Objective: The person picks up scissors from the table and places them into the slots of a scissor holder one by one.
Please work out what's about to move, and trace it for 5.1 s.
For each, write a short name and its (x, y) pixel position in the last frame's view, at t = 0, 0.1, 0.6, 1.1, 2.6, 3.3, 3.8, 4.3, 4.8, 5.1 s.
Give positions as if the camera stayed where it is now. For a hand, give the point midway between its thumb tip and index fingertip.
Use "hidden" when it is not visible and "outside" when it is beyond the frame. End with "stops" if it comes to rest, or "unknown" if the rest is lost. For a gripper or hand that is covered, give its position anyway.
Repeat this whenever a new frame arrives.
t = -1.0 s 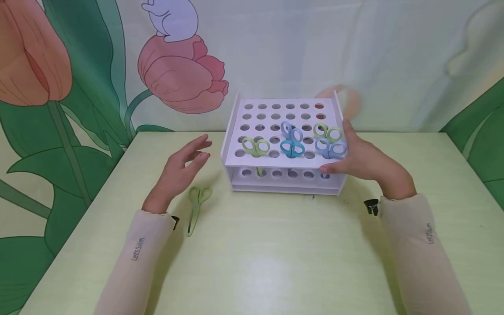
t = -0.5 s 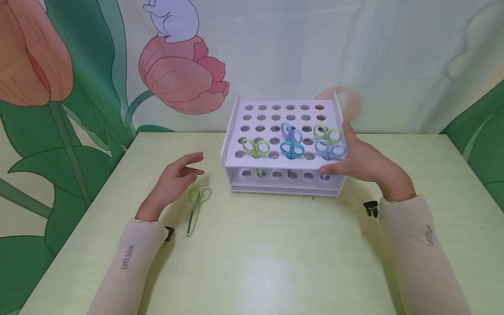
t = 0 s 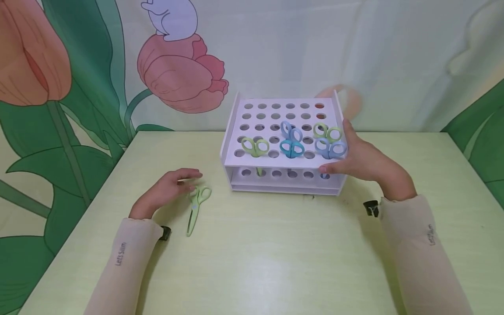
light green scissors: (196, 206) (196, 206) (201, 203) (208, 198) (201, 174) (197, 167) (204, 161) (206, 155) (211, 150) (210, 144)
left hand: (202, 179) (200, 182) (202, 191) (203, 191) (197, 164) (192, 154) (198, 150) (199, 143) (205, 136) (204, 130)

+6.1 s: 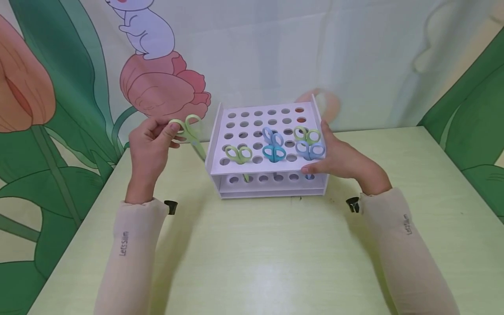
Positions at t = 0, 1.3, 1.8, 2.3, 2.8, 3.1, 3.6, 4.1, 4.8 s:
light green scissors: (191, 137) (206, 120) (217, 121) (224, 123) (230, 127) (231, 131) (235, 137) (239, 144) (239, 145)
left hand: (185, 125) (201, 109) (210, 110) (217, 113) (222, 119) (222, 123) (227, 129) (231, 136) (232, 139)

